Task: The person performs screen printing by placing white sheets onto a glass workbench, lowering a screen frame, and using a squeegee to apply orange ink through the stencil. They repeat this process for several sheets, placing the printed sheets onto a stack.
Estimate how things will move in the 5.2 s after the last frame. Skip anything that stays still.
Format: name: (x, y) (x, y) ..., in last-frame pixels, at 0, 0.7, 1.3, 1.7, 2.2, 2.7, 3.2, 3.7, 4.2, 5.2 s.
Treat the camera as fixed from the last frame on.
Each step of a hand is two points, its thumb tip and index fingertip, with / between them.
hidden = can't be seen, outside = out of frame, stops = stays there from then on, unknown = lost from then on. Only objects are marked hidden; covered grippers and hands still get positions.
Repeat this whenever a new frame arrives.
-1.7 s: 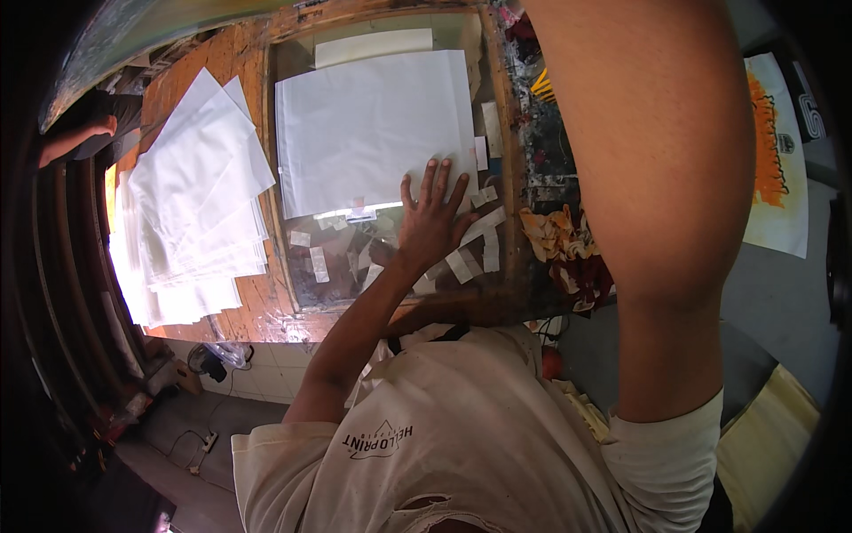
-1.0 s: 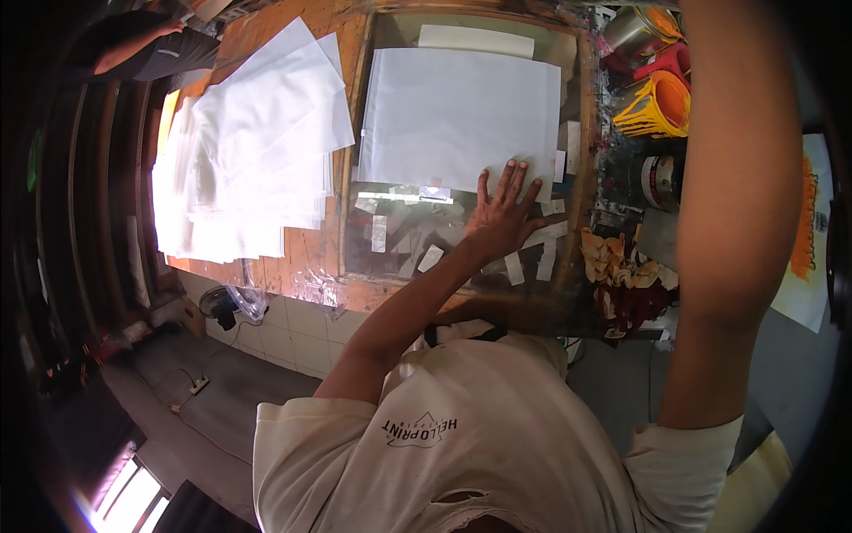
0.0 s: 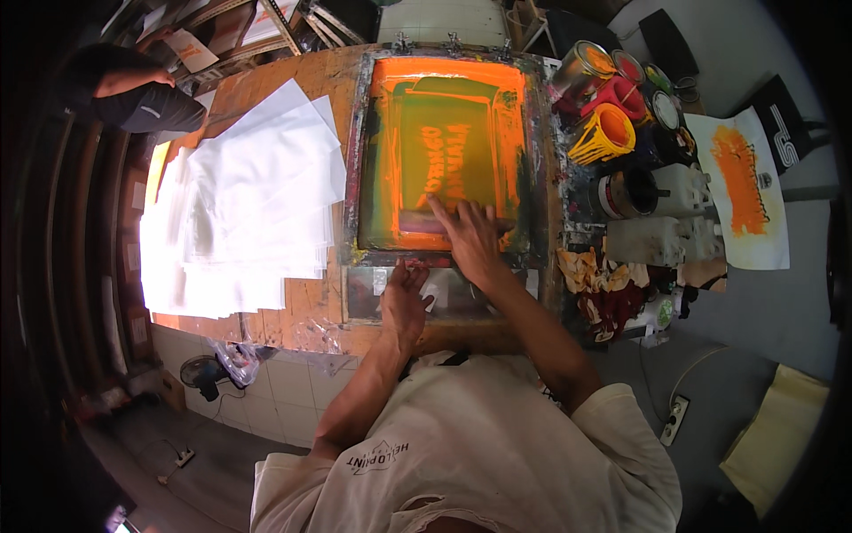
screen printing frame with orange ink: (446, 160) (449, 152) (444, 151) (445, 145) (410, 45) (461, 16) (420, 6) (471, 17) outside (452, 7)
wooden squeegee: (455, 224) (452, 93) (451, 111) (467, 218) (471, 143) (474, 46) outside hidden hidden hidden
white sheet: hidden hidden hidden hidden (441, 173) (269, 205) (214, 217) (214, 217) (214, 217) hidden
white sheet: (277, 160) (277, 160) (277, 160) (277, 160) (277, 160) (277, 160) (278, 151) (397, 151) (440, 166) (440, 172)
left hand: (399, 258)/(415, 261) (401, 264)/(414, 271) (403, 266)/(410, 273) (405, 249)/(410, 242) (375, 182)/(357, 186) (208, 233)/(195, 238) (332, 137)/(323, 142) (458, 206)/(450, 180) (485, 237)/(473, 205) (495, 258)/(490, 224)
right hand: (453, 230)/(433, 200) (450, 103)/(434, 71) (456, 117)/(427, 91) (453, 227)/(437, 182) outside outside outside outside (491, 22)/(509, 22) (523, 75)/(532, 65)

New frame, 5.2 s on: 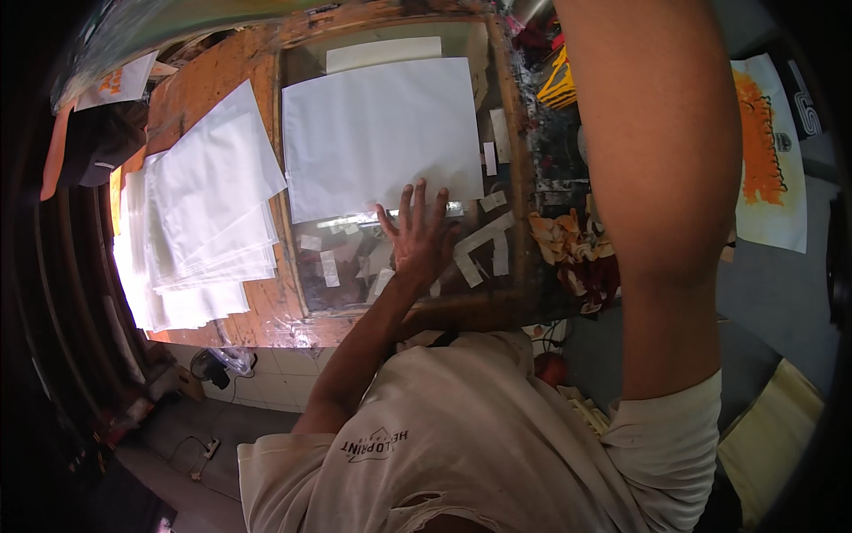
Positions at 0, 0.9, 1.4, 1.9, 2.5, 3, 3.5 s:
screen printing frame with orange ink: (160, 21) outside hidden hidden (385, 121) stops
wooden squeegee: hidden hidden hidden hidden (402, 195) (391, 109) (380, 37)
white sheet: (382, 137) (388, 135) (373, 139) (359, 157) hidden hidden hidden
left hand: (457, 227)/(446, 190) (487, 230)/(475, 188) (472, 228)/(450, 186) (461, 225)/(436, 184) (352, 245)/(374, 245) (357, 246)/(373, 252) (363, 255)/(377, 256)
right hand: (309, 49)/(389, 3) (354, 27)/outside unknown

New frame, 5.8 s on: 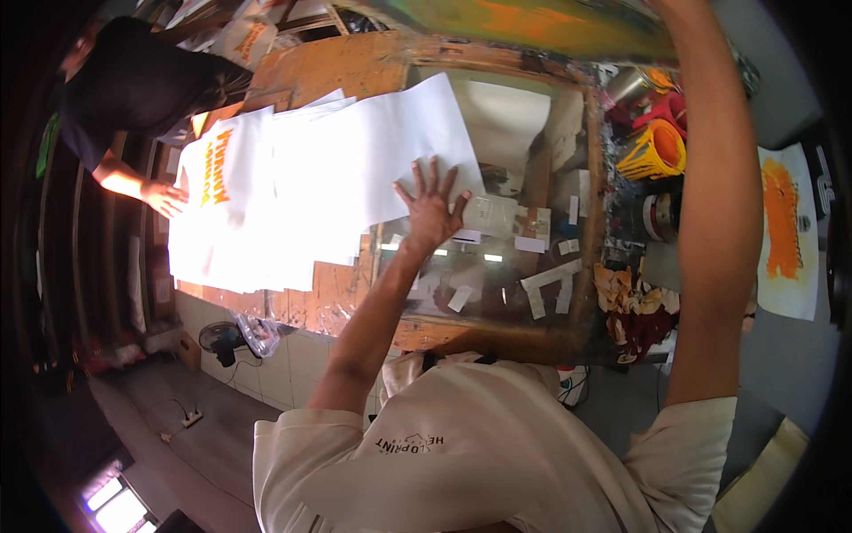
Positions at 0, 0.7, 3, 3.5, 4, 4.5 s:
screen printing frame with orange ink: (532, 21) (499, 0) (420, 45) (489, 156) stops
wooden squeegee: hidden hidden hidden (490, 219) (496, 147) (498, 64)
white sheet: (397, 153) (488, 163) (486, 173) hidden hidden hidden
left hand: (466, 195)/(455, 170) (522, 254)/(518, 218) (507, 251)/(484, 206) (432, 256)/(449, 259) (432, 258)/(449, 267) (435, 269)/(445, 276)
right hand: outside (586, 26)/(576, 28) outside (489, 225)/(475, 190) (496, 148)/(473, 115) (499, 71)/(478, 40)

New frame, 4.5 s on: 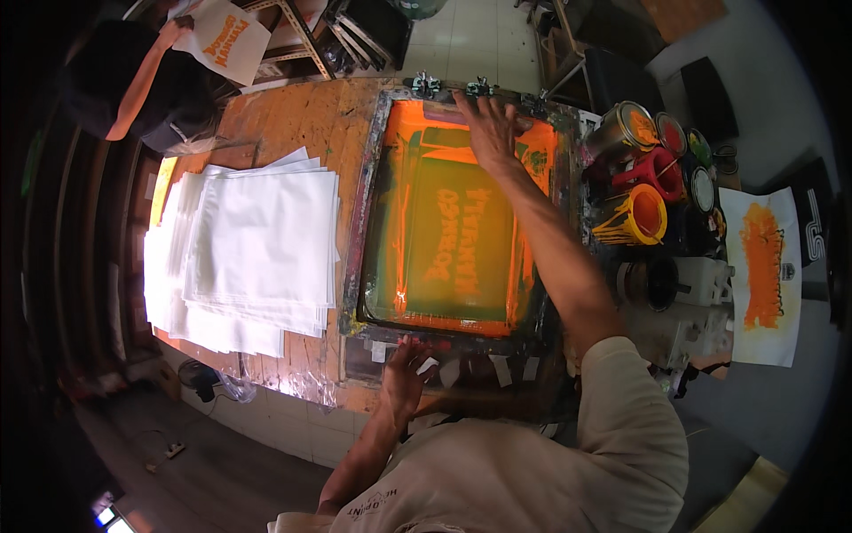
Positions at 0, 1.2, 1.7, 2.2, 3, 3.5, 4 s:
screen printing frame with orange ink: (463, 217) hidden hidden (504, 116) (355, 99) (378, 114) (392, 121)
white sheet: hidden (457, 234) (265, 216) (180, 239) stops
white sheet: (264, 237) (264, 237) (272, 238) (281, 239) (451, 237) (454, 239) (459, 239)
left hand: (404, 339)/(415, 344) (382, 228)/(357, 227) (207, 240)/(191, 240) (314, 260)/(309, 259) (493, 295)/(486, 263) (486, 326)/(476, 293) (488, 329)/(481, 296)

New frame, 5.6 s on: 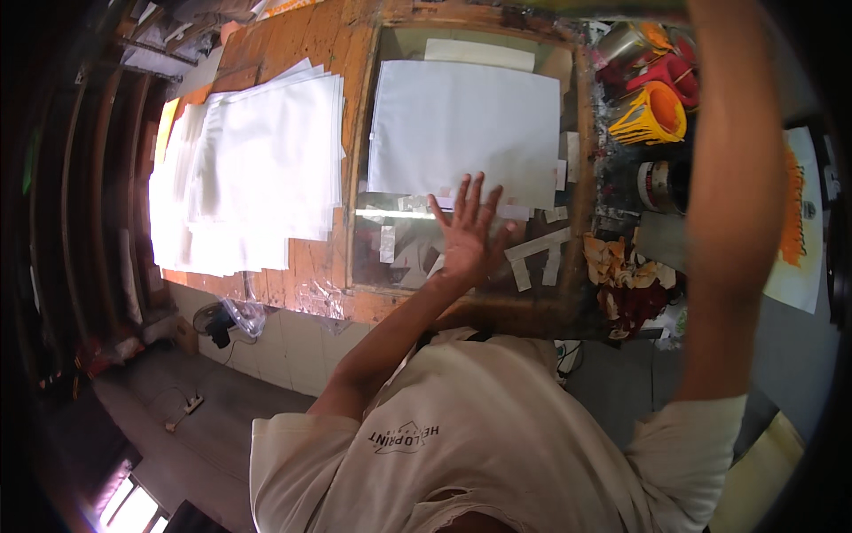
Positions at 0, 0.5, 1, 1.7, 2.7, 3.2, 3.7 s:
screen printing frame with orange ink: hidden (469, 119) (471, 117) (469, 114) (427, 9) outside outside
wooden squeegee: hidden (470, 191) (472, 172) (477, 44) hidden hidden hidden
white sheet: (463, 132) hidden hidden hidden (463, 133) (322, 113) (253, 95)
white sheet: (273, 153) (273, 153) (273, 153) (273, 153) (273, 153) (273, 153) (311, 175)
left hand: (508, 222)/(495, 184) (412, 225)/(428, 229) (413, 227)/(433, 232) (416, 236)/(432, 243) (385, 125)/(364, 132) (251, 133)/(241, 138) (358, 202)/(335, 180)

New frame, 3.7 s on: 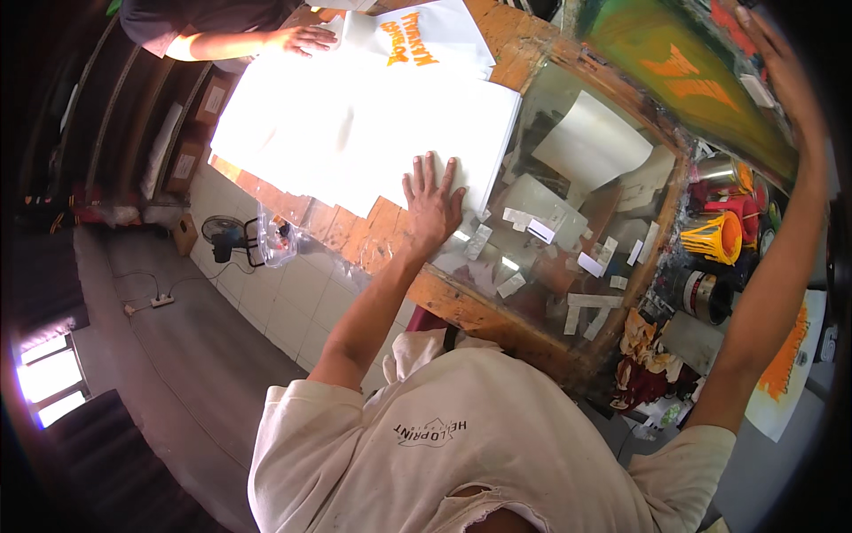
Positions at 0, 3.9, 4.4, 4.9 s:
screen printing frame with orange ink: (686, 77) hidden (608, 175) (592, 171)
wooden squeegee: (752, 27) hidden (585, 231) (579, 221)
white sheet: (433, 144) (592, 184) hidden hidden
left hand: (461, 190)/(451, 161) (591, 269)/(598, 233) (519, 240)/(526, 244) (509, 240)/(516, 251)

